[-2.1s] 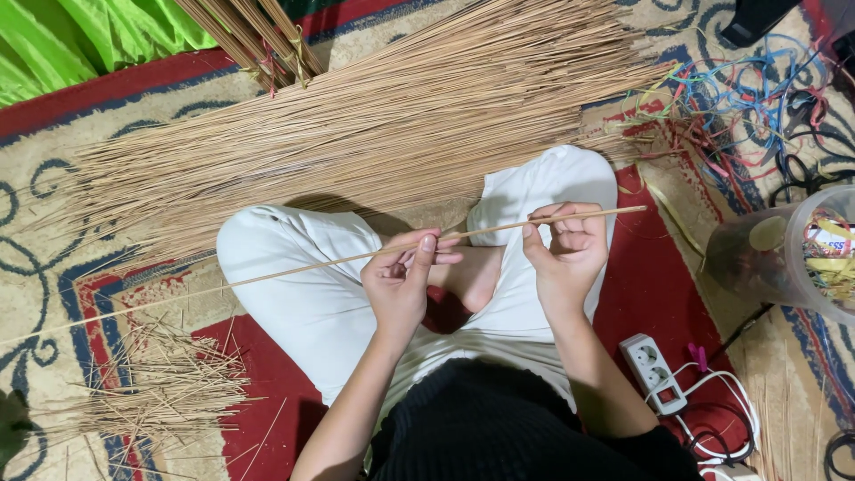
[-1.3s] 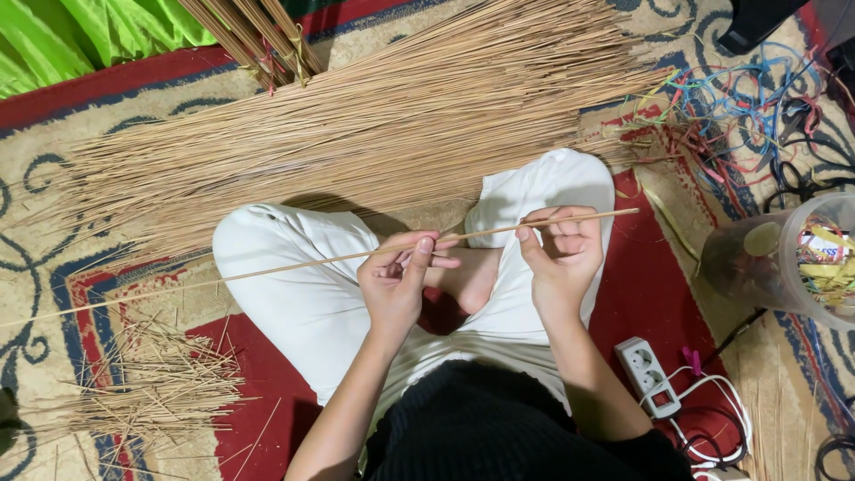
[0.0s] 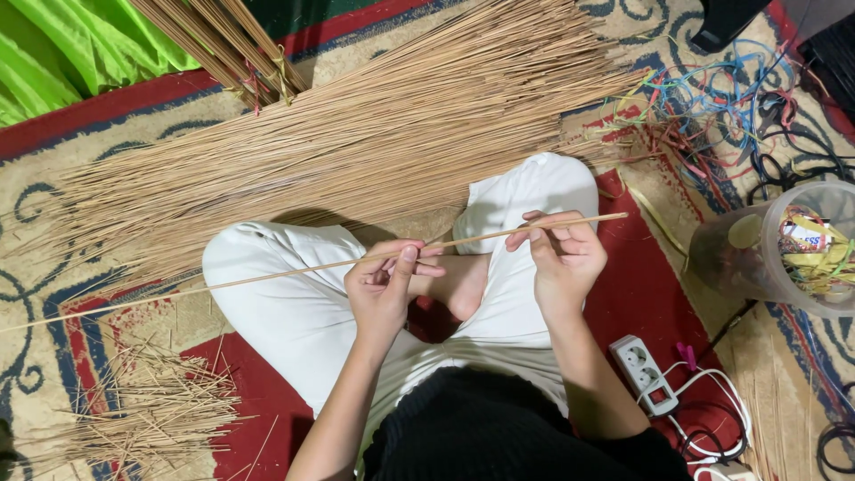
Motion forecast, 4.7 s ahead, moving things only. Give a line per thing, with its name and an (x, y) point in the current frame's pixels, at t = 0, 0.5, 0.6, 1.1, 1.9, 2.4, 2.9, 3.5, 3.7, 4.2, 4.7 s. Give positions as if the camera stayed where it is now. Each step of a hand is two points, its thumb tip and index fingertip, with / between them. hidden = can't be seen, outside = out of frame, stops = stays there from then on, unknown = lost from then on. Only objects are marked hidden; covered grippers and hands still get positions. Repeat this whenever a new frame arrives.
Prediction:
thin tan palm-leaf stick: (283, 275) (287, 282) (288, 282) (280, 276) (266, 270) (248, 250) (251, 282) (274, 272) (284, 275) (287, 277) (288, 289)
left hand: (411, 247)/(423, 242) (418, 251)/(428, 248) (416, 252)/(428, 248) (409, 249)/(420, 244) (391, 245)/(402, 240) (354, 237)/(368, 233) (406, 246)/(407, 238) (390, 250)/(397, 240) (394, 256)/(399, 247) (394, 257)/(403, 247) (402, 258)/(410, 249)
right hand: (529, 229)/(537, 229) (517, 230)/(537, 229) (524, 229)/(537, 232) (535, 226)/(537, 232) (527, 226)/(523, 224) (566, 217)/(535, 218) (526, 226)/(536, 220) (561, 218)/(577, 214) (534, 228)/(575, 210) (523, 235)/(562, 213) (514, 232)/(563, 209)

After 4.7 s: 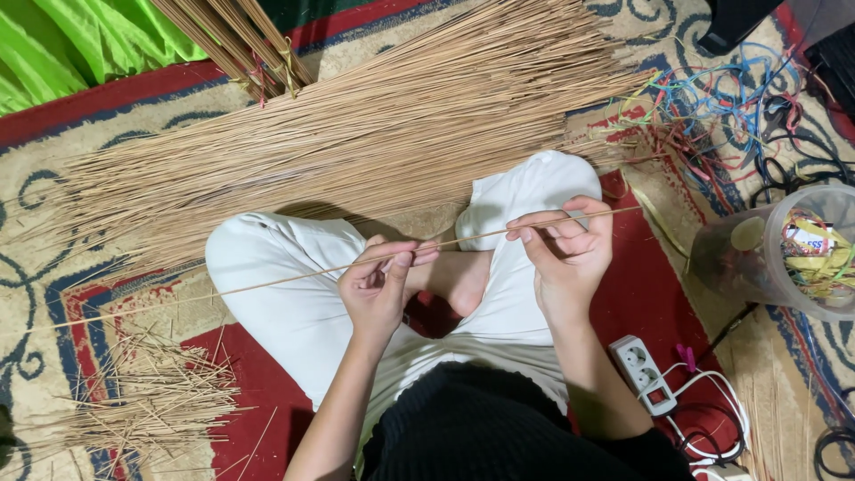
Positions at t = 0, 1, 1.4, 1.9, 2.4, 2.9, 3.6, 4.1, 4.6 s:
thin tan palm-leaf stick: (294, 278) (298, 287) (292, 269) (331, 253) (419, 230) (477, 232) (484, 229) (519, 235) (552, 233)
left hand: (408, 250)/(415, 241) (423, 260)/(428, 258) (403, 248)/(411, 241) (387, 243)/(389, 231) (379, 238)/(382, 228) (400, 240)/(405, 222) (393, 239)/(395, 221) (413, 243)/(414, 224) (404, 244)/(410, 238)
right hand: (521, 227)/(570, 205) (534, 227)/(582, 221) (556, 218)/(565, 214) (542, 220)/(562, 217) (562, 205)/(594, 205) (537, 219)/(558, 221) (546, 216)/(572, 218) (506, 232)/(526, 232) (509, 234)/(527, 231)

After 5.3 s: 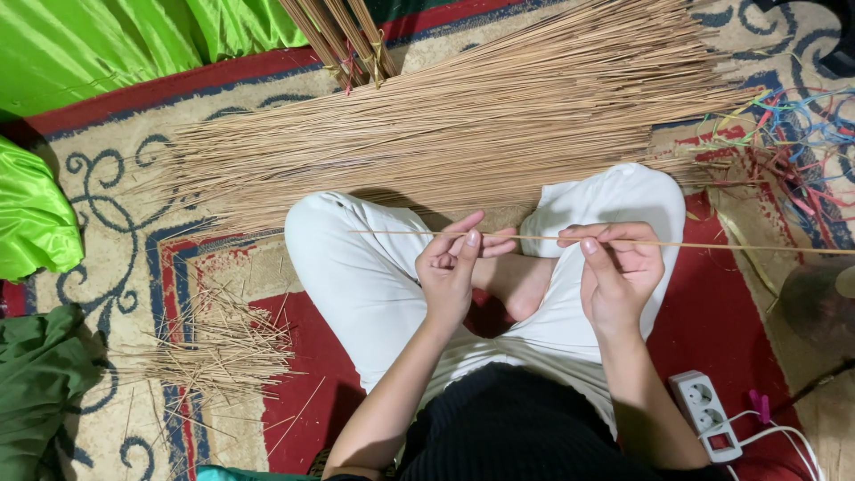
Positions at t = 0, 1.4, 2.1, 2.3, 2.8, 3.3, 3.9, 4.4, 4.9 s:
thin tan palm-leaf stick: (701, 246) (754, 239) (764, 230) (765, 228) (750, 225) (716, 225) (650, 217) (602, 228) (545, 225)
left hand: (474, 232)/(483, 216) (447, 233)/(466, 226) (444, 231)/(467, 233) (442, 225)/(467, 234) (486, 236)/(511, 234) (488, 233)/(509, 230) (382, 211)/(405, 208) (473, 227)/(488, 237) (453, 222)/(472, 231)
right hand: (584, 239)/(603, 240) (612, 240)/(630, 239) (616, 237)/(630, 237) (609, 238)/(625, 240) (594, 239)/(608, 236) (605, 232)/(616, 228) (670, 217)/(679, 214) (582, 229)/(589, 227) (612, 222)/(626, 219)

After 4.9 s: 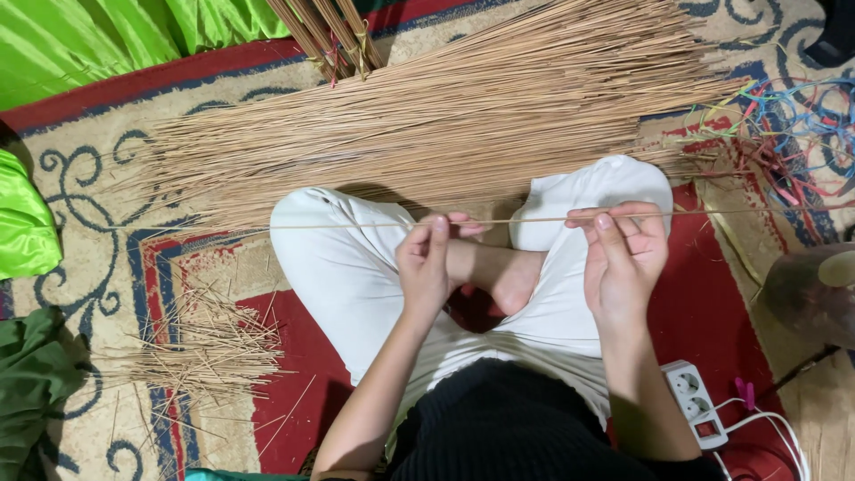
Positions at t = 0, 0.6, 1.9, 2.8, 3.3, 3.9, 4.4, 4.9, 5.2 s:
thin tan palm-leaf stick: (534, 220) (451, 216) (364, 232) (350, 231) (359, 235) (359, 242) (335, 226) (378, 212) (452, 205)
left hand: (442, 218)/(461, 227) (403, 214)/(428, 215) (485, 229)/(479, 221) (472, 231)/(474, 222) (477, 237)/(480, 224) (479, 238)/(483, 228) (452, 229)/(458, 220) (388, 211)/(329, 205) (454, 211)/(435, 192)
right hand: (602, 216)/(616, 213) (643, 211)/(634, 207) (626, 213)/(607, 215) (605, 225)/(591, 222) (601, 231)/(590, 227) (579, 237)/(571, 231) (639, 225)/(590, 234) (726, 207)/(690, 207) (608, 207)/(624, 197)

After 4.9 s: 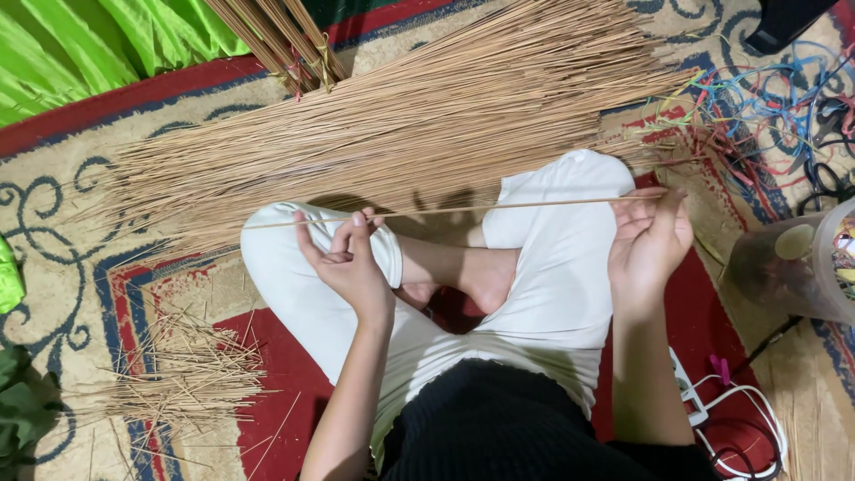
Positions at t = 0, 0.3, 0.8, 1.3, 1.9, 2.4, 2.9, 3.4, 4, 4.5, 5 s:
thin tan palm-leaf stick: (341, 219) (414, 207) (433, 251) stops
thin pale palm-leaf stick: hidden hidden hidden hidden hidden (439, 140) (408, 173) (340, 212) (334, 213) (321, 211) (346, 208)
left hand: (358, 219)/(299, 217) (423, 214)/(403, 197) (442, 259)/(441, 252) (439, 232)/(439, 219) (398, 191)/(399, 171) (402, 166)/(397, 159) (368, 178)/(350, 177) (430, 210)/(408, 195) (416, 211)/(403, 197) (417, 215)/(428, 204) (367, 200)/(386, 205)
right hand: (682, 191)/(650, 193) (572, 198)/(587, 188) (584, 221)/(598, 200) (524, 175)/(520, 168) (505, 150)/(502, 154) (522, 121)/(519, 129) (675, 138)/(713, 151) (608, 200)/(616, 196) (599, 206)/(583, 203) (617, 211)/(570, 216) (677, 186)/(643, 188)

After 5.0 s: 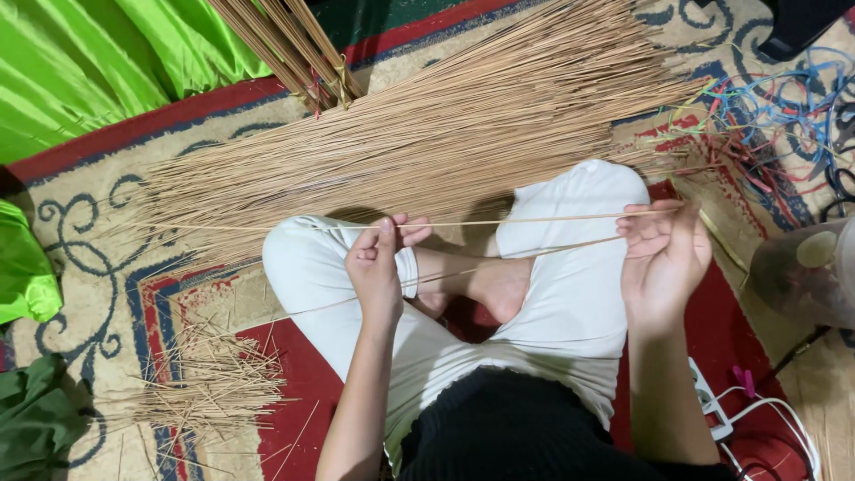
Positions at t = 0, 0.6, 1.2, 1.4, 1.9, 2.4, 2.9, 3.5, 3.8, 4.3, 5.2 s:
thin pale palm-leaf stick: (367, 227) (474, 253) (563, 227) (590, 234) (617, 221) (637, 231) (686, 215) (687, 211) (697, 208) (710, 213) (723, 211)
left hand: (388, 219)/(405, 223) (455, 240)/(473, 247) (423, 230)/(438, 232) (459, 236)/(473, 239) (395, 224)/(414, 225) (449, 240)/(465, 236) (436, 245)/(451, 246) (411, 245)/(428, 245) (434, 250)/(449, 249) (435, 263)/(450, 266) (421, 250)/(436, 244)
right hand: (691, 202)/(657, 204) (583, 225)/(561, 236) (638, 216)/(622, 219) (577, 227)/(562, 235) (689, 208)/(664, 226) (584, 224)/(573, 233) (565, 231)/(551, 236) (607, 211)/(596, 227) (573, 228)/(563, 234) (572, 226)/(561, 234) (586, 228)/(573, 235)

